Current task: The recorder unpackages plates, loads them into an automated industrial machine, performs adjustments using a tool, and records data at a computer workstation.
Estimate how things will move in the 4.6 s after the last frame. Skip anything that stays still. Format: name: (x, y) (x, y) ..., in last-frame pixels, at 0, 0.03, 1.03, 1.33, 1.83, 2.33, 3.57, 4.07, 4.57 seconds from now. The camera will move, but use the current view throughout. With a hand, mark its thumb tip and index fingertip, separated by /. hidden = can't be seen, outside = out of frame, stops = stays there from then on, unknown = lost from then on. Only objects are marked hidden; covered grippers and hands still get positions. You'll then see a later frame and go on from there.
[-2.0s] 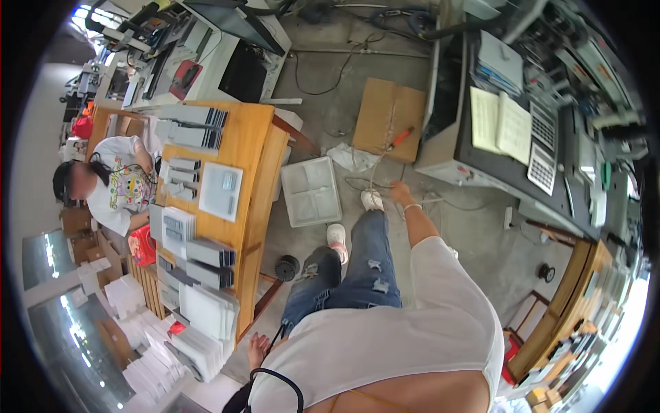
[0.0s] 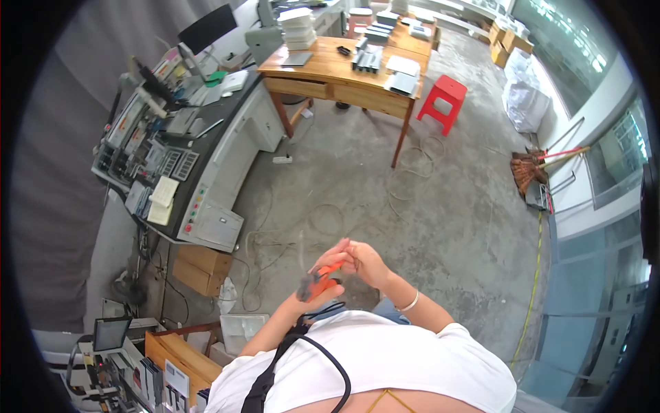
orange air blow gun: (320, 280) (327, 279) (451, 129) (479, 116) (484, 80) (478, 53) (440, 11) (418, 1) outside
left hand: (342, 294)/(342, 254) (358, 286)/(357, 253) (504, 113)/(502, 109) (515, 100)/(514, 97) (512, 62)/(509, 62) (497, 38)/(496, 39) (445, 2)/(444, 4) outside outside
right hand: (347, 254)/(345, 262) (360, 248)/(356, 255) (592, 89)/(595, 92) (580, 68)/(583, 71) (553, 36)/(556, 38) (531, 14)/(530, 14) (465, 32)/(465, 34) outside outside

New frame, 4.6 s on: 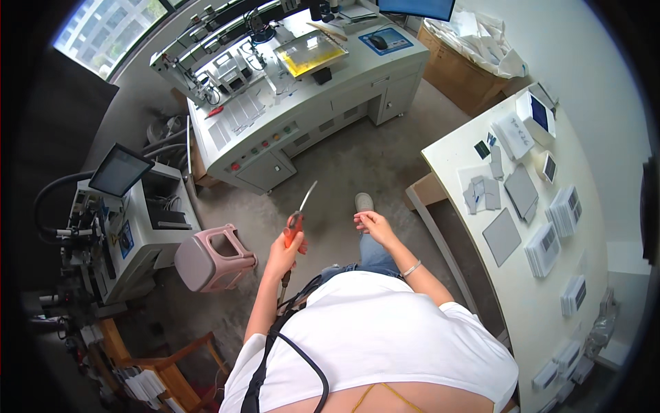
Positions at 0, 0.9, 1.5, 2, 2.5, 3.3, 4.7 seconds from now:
orange air blow gun: (293, 227) (316, 63) (316, 59) (304, 48) (306, 44) (303, 46) (276, 59)
left hand: (303, 235)/(302, 238) (321, 59)/(317, 77) (320, 53)/(319, 71) (309, 43)/(309, 60) (311, 40)/(311, 55) (309, 41)/(309, 56) (283, 53)/(284, 68)
right hand: (361, 215)/(355, 215) (352, 45)/(347, 49) (337, 49)/(339, 52) (333, 45)/(336, 48) (332, 39)/(332, 41) (325, 40)/(327, 40) (333, 40)/(334, 39)

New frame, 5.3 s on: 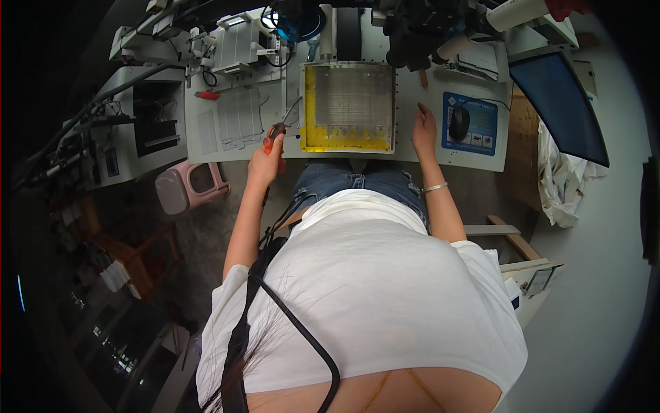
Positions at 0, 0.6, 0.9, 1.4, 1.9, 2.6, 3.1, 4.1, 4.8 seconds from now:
orange air blow gun: (272, 136) (305, 163) (282, 132) (295, 110) (335, 144) (321, 146) (336, 129) (371, 90) (383, 86)
wooden stick: (423, 77) (423, 77) (423, 77) (423, 77) (423, 77) (423, 77) (423, 77) (415, 104) hidden
left hand: (284, 137)/(282, 156) (310, 163)/(301, 172) (292, 133)/(286, 149) (305, 111)/(297, 125) (345, 144)/(330, 155) (331, 146)/(316, 164) (345, 122)/(343, 142) (372, 69)/(380, 98) (384, 67)/(387, 93)
right hand: (418, 112)/(420, 104) (414, 114)/(414, 106) (412, 111)/(412, 103) (414, 112)/(414, 104) (420, 115)/(421, 108) (423, 120)/(424, 113) (424, 114)/(423, 107) (433, 136)/(434, 136) unknown

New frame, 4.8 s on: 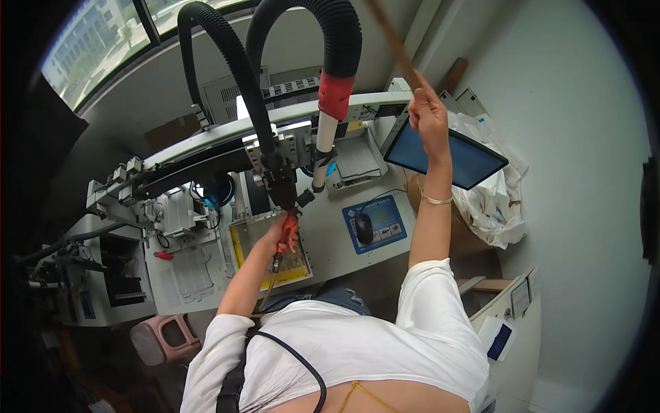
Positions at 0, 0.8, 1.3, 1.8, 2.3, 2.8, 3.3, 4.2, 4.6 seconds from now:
orange air blow gun: (290, 224) (286, 224) (288, 226) (286, 225) (282, 225) (285, 222) (285, 222) (237, 285) (204, 301)
wooden stick: (394, 43) hidden hidden hidden hidden hidden hidden (314, 217) (304, 216)
left hand: (286, 209)/(295, 229) (283, 208)/(290, 228) (285, 210)/(295, 229) (283, 210)/(292, 228) (280, 211)/(286, 226) (283, 210)/(288, 224) (282, 207)/(293, 225) (228, 278)/(244, 291) (198, 301)/(209, 310)
right hand: (445, 95)/(431, 83) (380, 66)/(359, 65) (405, 64)/(380, 54) (378, 73)/(354, 69) (381, 81)/(358, 77) (386, 77)/(361, 73) (408, 88)/(384, 86) (328, 245)/(332, 241) (342, 225)/(340, 222)

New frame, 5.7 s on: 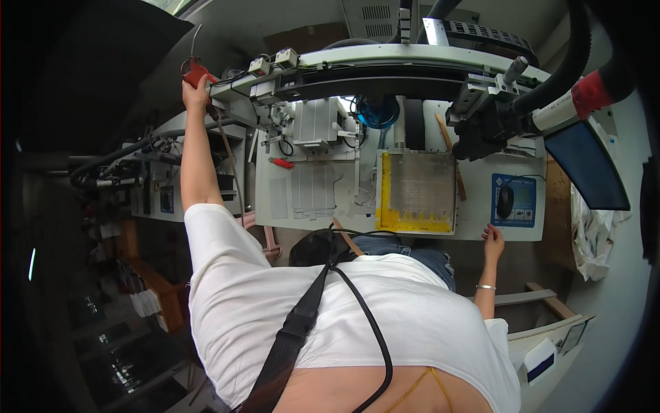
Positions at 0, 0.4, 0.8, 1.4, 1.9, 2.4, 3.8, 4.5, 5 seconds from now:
stack of grey plates: (529, 135) (529, 135) (529, 135) (521, 128) (518, 125) (520, 126) (559, 279) (540, 290) (537, 292)
translucent ribbed sheet: hidden hidden hidden hidden hidden hidden hidden (512, 255) (497, 248)
left hand: (204, 76)/(192, 79) (212, 84)/(190, 89) (369, 212)/(370, 204) (357, 246)/(355, 239) (364, 246)/(362, 239) (361, 239)/(360, 231) (504, 231)/(500, 244) (501, 219)/(500, 231) (484, 214)/(483, 225)
right hand: (490, 227)/(488, 222) (485, 219)/(483, 214) (511, 168)/(512, 163) (515, 141)/(512, 143) (517, 130)/(511, 134) (515, 131)/(511, 139) (528, 273)/(523, 263) (522, 292)/(520, 279) (519, 292)/(517, 279)

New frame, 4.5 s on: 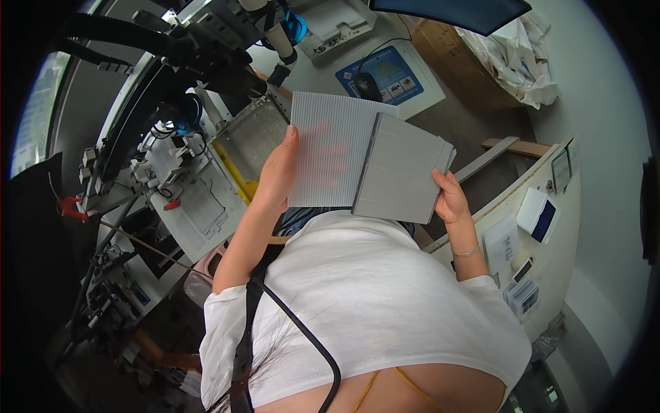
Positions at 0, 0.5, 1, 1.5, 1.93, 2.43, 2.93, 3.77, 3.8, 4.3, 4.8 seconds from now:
stack of grey plates: (402, 170) (398, 174) (438, 133) (492, 82) (497, 76) (494, 72) (475, 64) (340, 158) (332, 162) (296, 205) (297, 204)
translucent ribbed sheet: (335, 152) (330, 153) (351, 65) (325, 24) (323, 20) (330, 15) stops
left hand: (292, 127)/(329, 131) (292, 131)/(318, 137) (344, 85)/(340, 83) (330, 39)/(329, 40) (327, 39)/(335, 43) (356, 27)/(367, 36) (455, 69)/(439, 72) (314, 188)/(306, 174) (308, 195)/(300, 181) (276, 228)/(279, 216) (276, 229)/(278, 217)
right hand: (436, 170)/(425, 157) (432, 173)/(421, 160) (465, 140)/(452, 129) (512, 94)/(500, 86) (516, 89)/(504, 82) (513, 81)/(500, 75) (483, 64)/(471, 61) (387, 91)/(388, 74) (381, 95)/(383, 75) (355, 97)/(356, 81) (359, 99)/(360, 86)

